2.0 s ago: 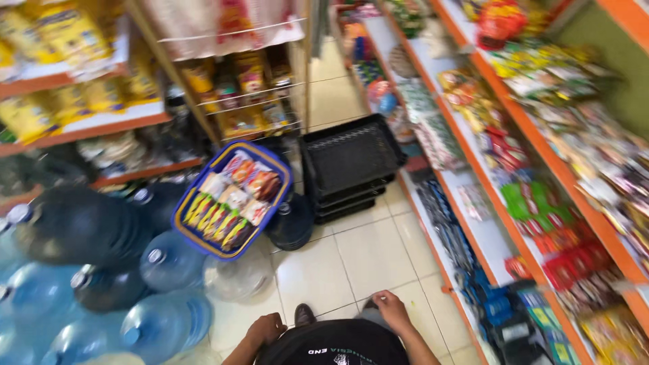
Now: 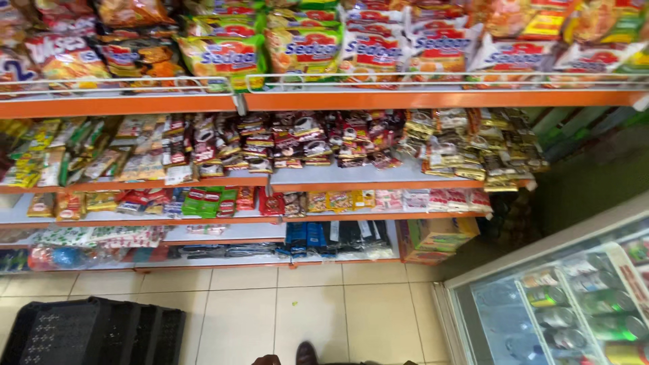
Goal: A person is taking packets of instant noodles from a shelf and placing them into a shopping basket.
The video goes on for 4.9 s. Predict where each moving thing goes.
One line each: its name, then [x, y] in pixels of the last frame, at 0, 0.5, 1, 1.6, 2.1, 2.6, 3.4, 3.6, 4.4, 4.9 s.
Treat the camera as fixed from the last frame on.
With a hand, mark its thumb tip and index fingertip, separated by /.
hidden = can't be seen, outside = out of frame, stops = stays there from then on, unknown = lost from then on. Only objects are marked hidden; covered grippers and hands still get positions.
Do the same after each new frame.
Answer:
white Mie Sedaap Goreng noodle packet: [370, 57] [370, 57] [370, 57] [370, 57] [377, 66] [375, 69] [380, 67] [381, 67] [388, 51] [400, 47]

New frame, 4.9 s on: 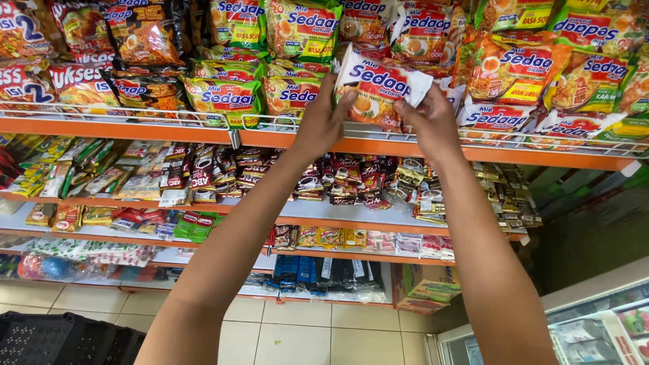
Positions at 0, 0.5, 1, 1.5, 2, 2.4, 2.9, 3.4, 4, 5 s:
white Mie Sedaap Goreng noodle packet: [378, 90] [365, 177] [353, 247] [356, 276] [361, 281] [363, 281] [355, 297] [324, 312] [243, 355] outside
left hand: [353, 95]/[350, 84] [338, 192]/[334, 203] [326, 252]/[327, 264] [321, 275]/[325, 299] [328, 283]/[338, 303] [350, 295]/[347, 292] [349, 312]/[345, 311] [316, 337]/[312, 328] outside outside
right hand: [395, 105]/[406, 87] [389, 175]/[390, 165] [385, 234]/[377, 233] [392, 254]/[384, 250] [400, 258]/[391, 255] [394, 280]/[391, 267] [387, 284]/[380, 272] [348, 291]/[339, 281] [254, 332]/[248, 319] outside

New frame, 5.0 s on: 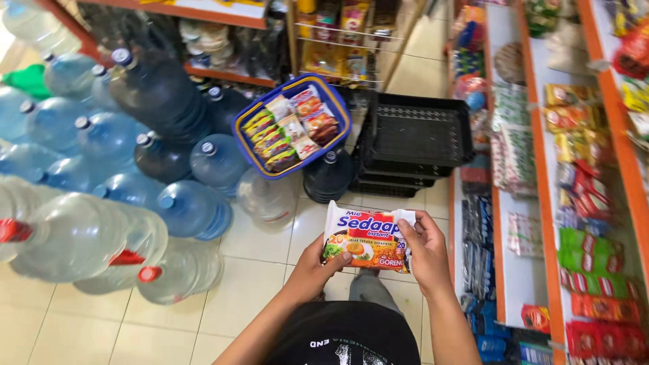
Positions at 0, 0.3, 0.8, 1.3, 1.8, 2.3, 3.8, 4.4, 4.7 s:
white Mie Sedaap Goreng noodle packet: [368, 237] [338, 207] [344, 134] [343, 129] [324, 117] [322, 124] [324, 133] [325, 140] [325, 142]
left hand: [350, 254]/[349, 241] [325, 224]/[323, 215] [338, 150]/[333, 156] [343, 143]/[339, 152] [317, 136]/[313, 133] [319, 144]/[315, 138] [320, 141]/[322, 141] [330, 145]/[326, 148] [331, 145]/[327, 152]
right hand: [402, 223]/[401, 221] [367, 188]/[367, 188] [361, 127]/[360, 129] [357, 133]/[355, 132] [338, 113]/[333, 112] [335, 119]/[329, 118] [331, 135]/[331, 137] [330, 152]/[334, 149] [335, 155]/[336, 151]

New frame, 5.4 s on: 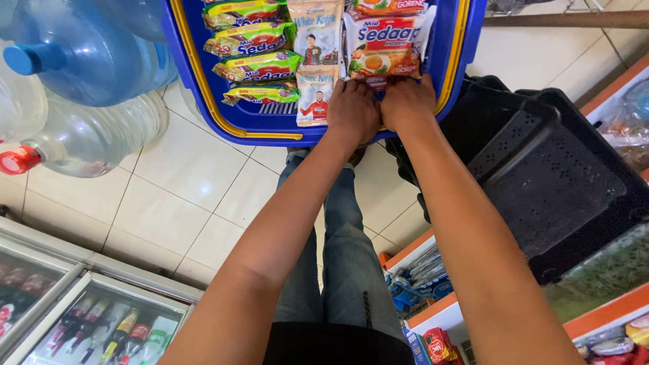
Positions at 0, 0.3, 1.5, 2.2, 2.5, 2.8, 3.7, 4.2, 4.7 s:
left hand: [383, 101]/[369, 93] [382, 99]/[366, 92] [325, 225]/[320, 208] [304, 235]/[298, 218] [291, 237]/[284, 218] [252, 260]/[245, 242] [263, 317]/[264, 297] [287, 348]/[297, 341] outside
right hand: [379, 99]/[392, 99] [383, 89]/[387, 96] [409, 213]/[403, 200] [406, 238]/[401, 227] [413, 251]/[409, 239] [367, 281]/[358, 270] [287, 357]/[286, 348] outside/[272, 364] outside

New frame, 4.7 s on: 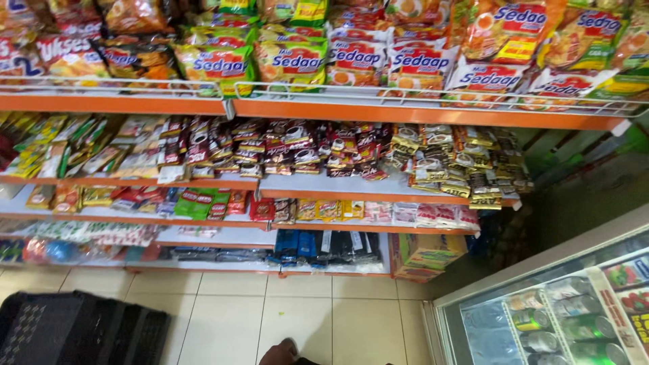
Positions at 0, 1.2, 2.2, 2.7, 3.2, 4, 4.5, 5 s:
white Mie Sedaap Goreng noodle packet: [419, 69] [413, 58] [408, 28] [411, 83] [388, 172] [356, 236] [311, 255] [211, 299]
left hand: [299, 357]/[296, 355] [405, 69]/[383, 70] [382, 20]/[381, 21] [394, 95]/[389, 85] [365, 187]/[363, 178] [345, 245]/[346, 246] [302, 267]/[304, 271] [204, 321]/[209, 324]
right hand: [378, 349]/[377, 353] [433, 63]/[426, 31] [435, 18]/[444, 1] [449, 61]/[443, 60] [418, 158]/[412, 154] [381, 212]/[373, 214] [326, 232]/[320, 233] [219, 272]/[211, 267]

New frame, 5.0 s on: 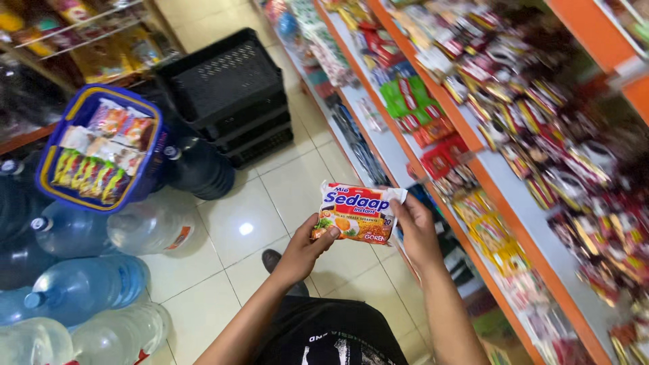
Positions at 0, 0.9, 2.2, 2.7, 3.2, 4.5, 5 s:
white Mie Sedaap Goreng noodle packet: [357, 213] [155, 155] [99, 113] [132, 133] [139, 133] [159, 143] [159, 143]
left hand: [342, 227]/[339, 229] [139, 171]/[143, 179] [92, 120]/[103, 135] [124, 144]/[128, 151] [140, 145]/[145, 150] [158, 153]/[155, 149] [152, 153]/[151, 149]
right hand: [386, 205]/[381, 190] [174, 135]/[172, 126] [104, 95]/[102, 94] [137, 120]/[137, 119] [136, 118]/[131, 116] [158, 134]/[161, 135] [164, 137]/[165, 136]

